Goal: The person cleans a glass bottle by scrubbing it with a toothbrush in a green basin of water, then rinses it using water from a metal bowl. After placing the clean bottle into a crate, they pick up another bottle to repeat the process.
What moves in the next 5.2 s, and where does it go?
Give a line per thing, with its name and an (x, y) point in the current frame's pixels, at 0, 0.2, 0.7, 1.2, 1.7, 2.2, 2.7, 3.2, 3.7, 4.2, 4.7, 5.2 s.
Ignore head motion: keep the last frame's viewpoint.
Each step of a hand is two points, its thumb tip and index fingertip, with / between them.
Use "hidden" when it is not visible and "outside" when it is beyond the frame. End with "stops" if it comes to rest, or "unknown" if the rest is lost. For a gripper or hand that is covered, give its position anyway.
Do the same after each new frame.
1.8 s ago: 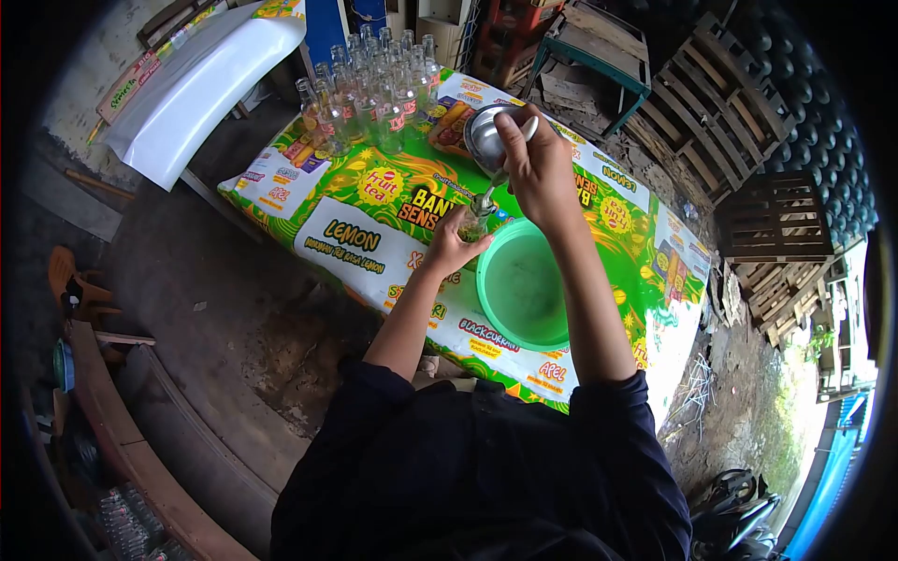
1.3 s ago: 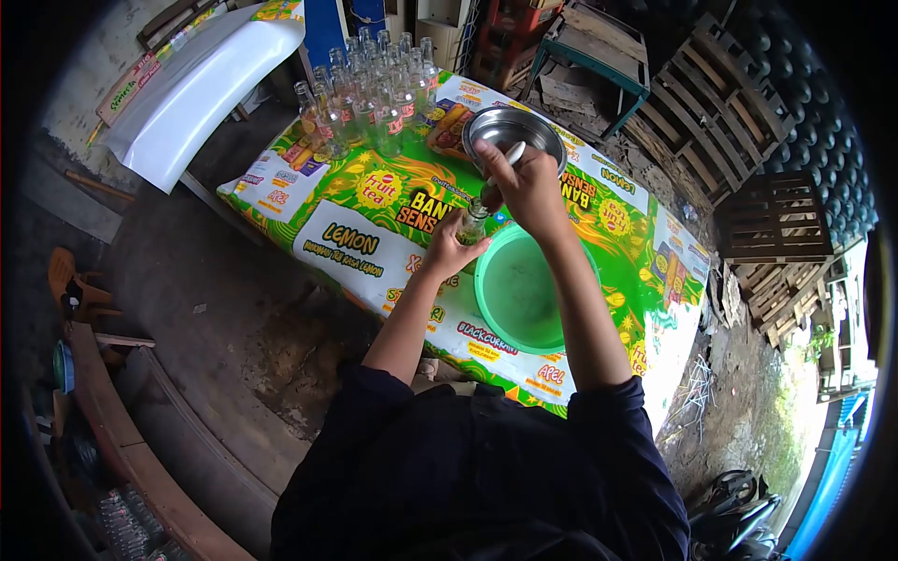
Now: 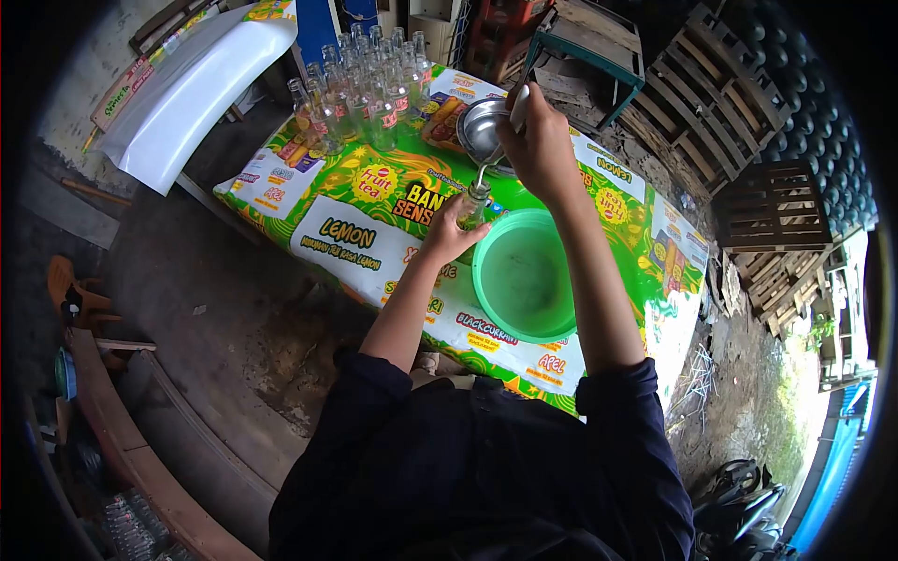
green and white toothbrush: (501, 143) (522, 130) (612, 229) (583, 301) (568, 200) (504, 179) (501, 166) (499, 171) (482, 172) (486, 174) (501, 152) (599, 81)
clear glass bottle with red label: (471, 210) (478, 198) (490, 189) (480, 207) (481, 207) (475, 211) (469, 210) (471, 209) (471, 211) (473, 209) (473, 208) (454, 202)
left hand: (488, 225)/(477, 200) (492, 217)/(482, 196) (503, 217)/(493, 197) (497, 218)/(492, 204) (497, 215)/(493, 201) (491, 223)/(487, 209) (486, 224)/(480, 211) (488, 218)/(480, 210) (486, 225)/(478, 217) (486, 225)/(479, 213) (488, 220)/(481, 207) (470, 181)/(458, 183)
right hand: (500, 121)/(513, 103) (528, 96)/(547, 85) (663, 216)/(644, 236) (613, 288)/(610, 307) (624, 186)/(619, 202) (488, 156)/(508, 163) (491, 113)/(503, 149) (483, 136)/(488, 147) (473, 147)/(487, 134) (487, 136)/(499, 120) (504, 121)/(522, 101) (616, 49)/(645, 48)

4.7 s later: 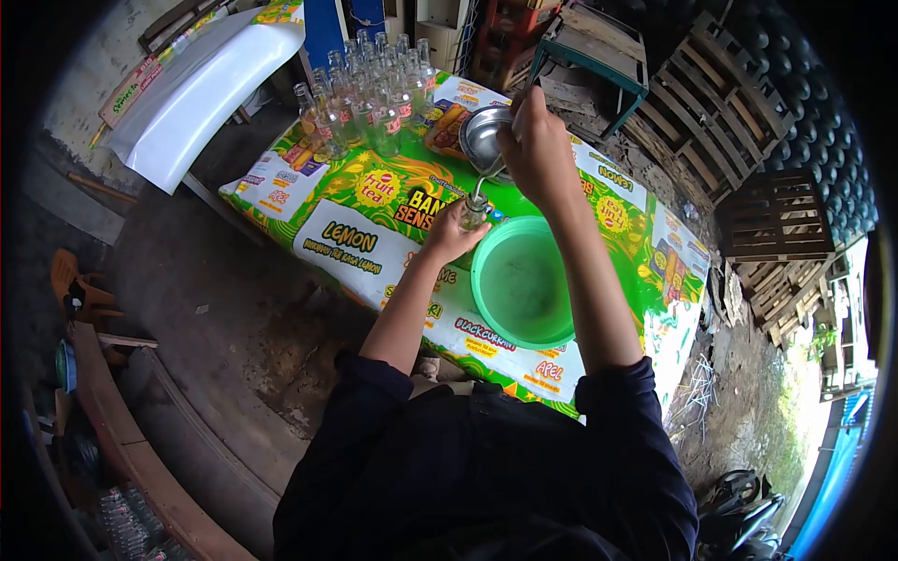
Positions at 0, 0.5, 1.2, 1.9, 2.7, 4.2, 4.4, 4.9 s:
green and white toothbrush: (498, 158) (595, 89) (620, 288) (586, 297) (394, 265) (353, 248) (358, 245) (364, 250)
clear glass bottle with red label: (473, 215) (454, 208) (392, 237) (298, 276) (205, 317) (214, 321) (213, 306) (196, 300)
left hand: (487, 227)/(481, 214) (471, 188)/(459, 189) (374, 194)/(371, 205) (261, 244)/(262, 257) (190, 296)/(189, 307) (184, 326)/(192, 325) (193, 319)/(196, 308) (186, 318)/(184, 299)
right hand: (502, 128)/(519, 109) (612, 57)/(640, 55) (658, 281)/(671, 282) (618, 281)/(630, 281) (409, 240)/(425, 238) (361, 224)/(376, 221) (368, 221)/(378, 217) (372, 226)/(388, 224)

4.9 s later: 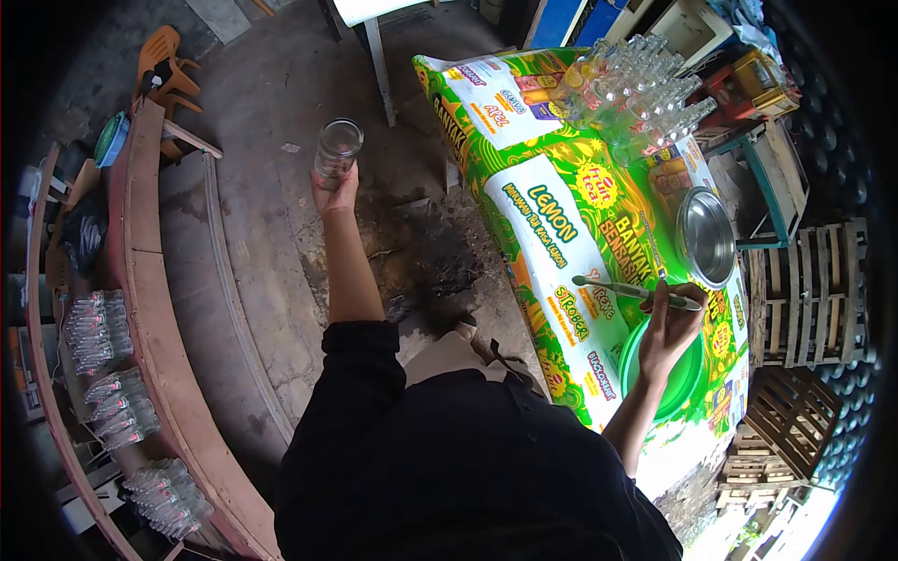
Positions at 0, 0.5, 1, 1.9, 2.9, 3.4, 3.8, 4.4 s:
green and white toothbrush: (636, 292) (636, 291) (666, 312) (688, 382) (686, 383) (687, 396) (706, 428) (676, 456)
clear glass bottle with red label: (334, 157) (331, 160) (402, 149) (643, 121) (628, 118) (613, 117) (632, 126) (632, 126)
left hand: (308, 168)/(320, 148) (312, 168)/(317, 158) (359, 158)/(371, 147) (622, 140)/(604, 110) (597, 148)/(584, 121) (592, 148)/(567, 95) (608, 145)/(591, 116) (698, 352)/(713, 315)
right hand: (662, 284)/(672, 293) (659, 287)/(671, 289) (689, 312)/(704, 310) (704, 389)/(709, 393) (701, 392)/(703, 399) (700, 406)/(705, 411) (705, 451)/(704, 458) (668, 471)/(662, 474)

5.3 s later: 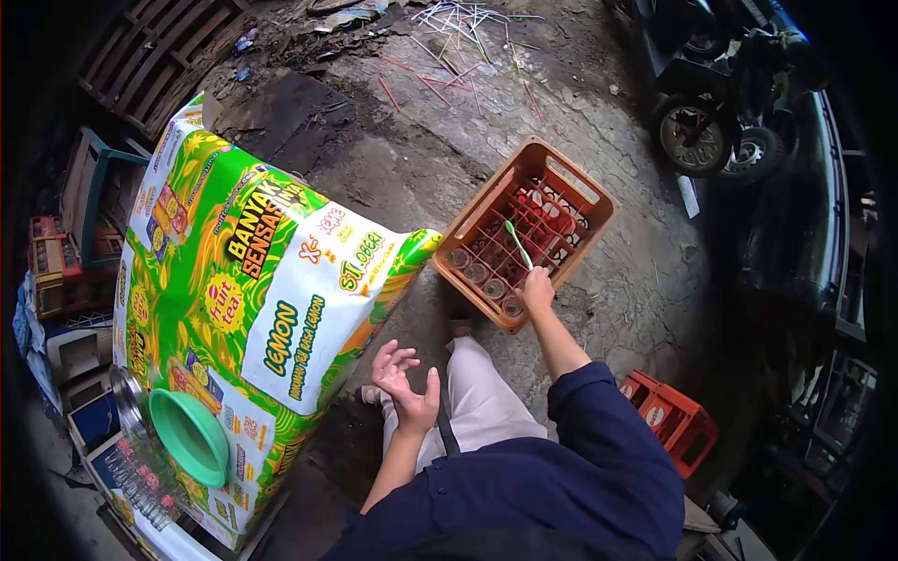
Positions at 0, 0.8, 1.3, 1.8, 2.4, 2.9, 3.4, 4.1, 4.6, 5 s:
green and white toothbrush: (522, 251) (614, 249) (208, 496) (170, 444) (194, 479) (185, 432) (172, 421) (174, 423) (173, 429) (186, 454)
clear glass bottle with red label: (515, 303) (517, 295) (193, 424) (176, 454) (184, 475) (180, 464) (181, 462) (181, 466) (183, 463) (186, 460)
left hand: (434, 371)/(390, 353) (366, 400)/(310, 391) (223, 503)/(195, 508) (218, 520)/(206, 526) (223, 497)/(207, 492) (216, 484)/(198, 484) (210, 481)/(197, 483) stops
right hand: (520, 286)/(534, 274) (567, 312)/(594, 298) (240, 474)/(240, 464) (188, 460)/(193, 451) (218, 502)/(206, 489) (188, 436)/(193, 428) (177, 426)/(180, 416) (187, 428)/(174, 422) (185, 436)/(173, 427) (196, 454)/(182, 449)

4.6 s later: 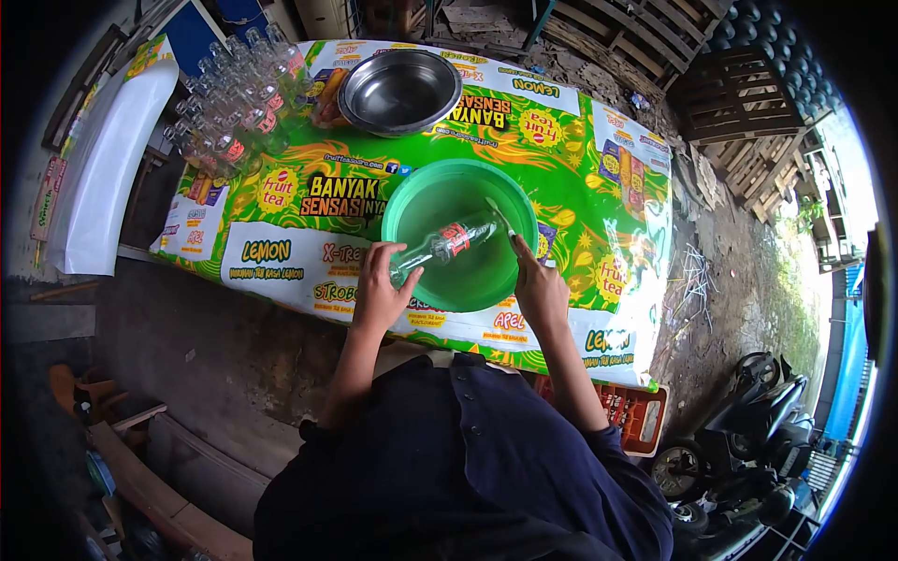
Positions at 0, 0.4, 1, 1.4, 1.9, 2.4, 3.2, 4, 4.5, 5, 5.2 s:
green and white toothbrush: (512, 236) (481, 256) (476, 259) (489, 253) (491, 250) (517, 234) (516, 241) (498, 251) (514, 248) (519, 239) (474, 260)
left hand: (414, 268)/(402, 250) (416, 269)/(405, 258) (415, 271)/(404, 259) (413, 268)/(403, 258) (413, 270)/(402, 261) (415, 275)/(406, 271) (414, 274)/(403, 264) stops
right hand: (522, 263)/(516, 237) (504, 283)/(496, 255) (496, 294)/(485, 266) (506, 288)/(497, 260) (506, 282)/(498, 257) (526, 257)/(521, 235) (523, 267)/(519, 245) (512, 284)/(504, 258) (523, 278)/(518, 252) (525, 262)/(520, 240) (490, 291)/(482, 263)

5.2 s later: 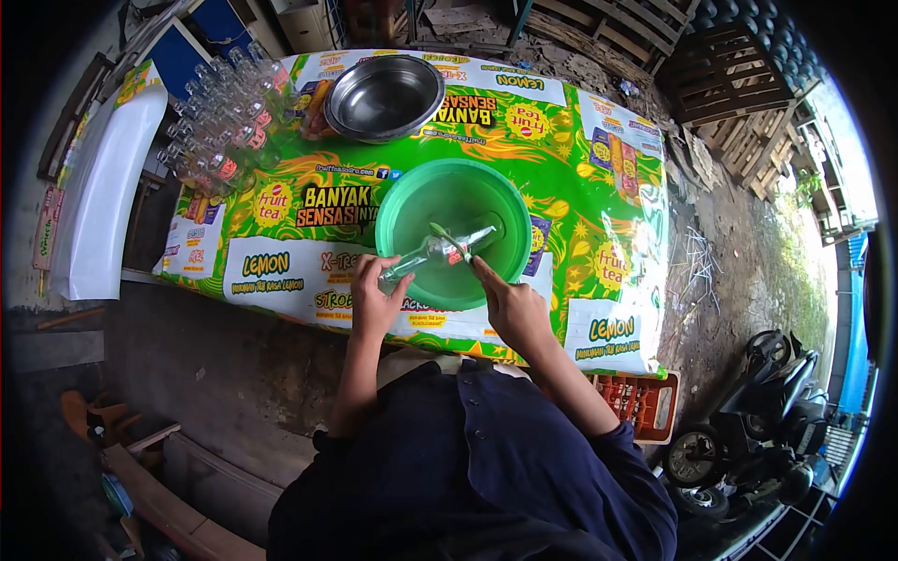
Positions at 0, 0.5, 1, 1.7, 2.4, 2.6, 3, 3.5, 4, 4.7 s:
green and white toothbrush: (467, 257) (481, 263) (488, 253) (478, 262) (472, 248) (503, 234) (497, 251) (509, 232) (510, 246) (468, 249)
right hand: (485, 287)/(475, 259) (501, 290)/(491, 265) (504, 289)/(498, 261) (500, 293)/(489, 266) (490, 279)/(479, 252) (510, 254)/(504, 234) (512, 281)/(503, 253) (517, 255)/(511, 233) (521, 274)/(515, 248) (482, 276)/(472, 250)

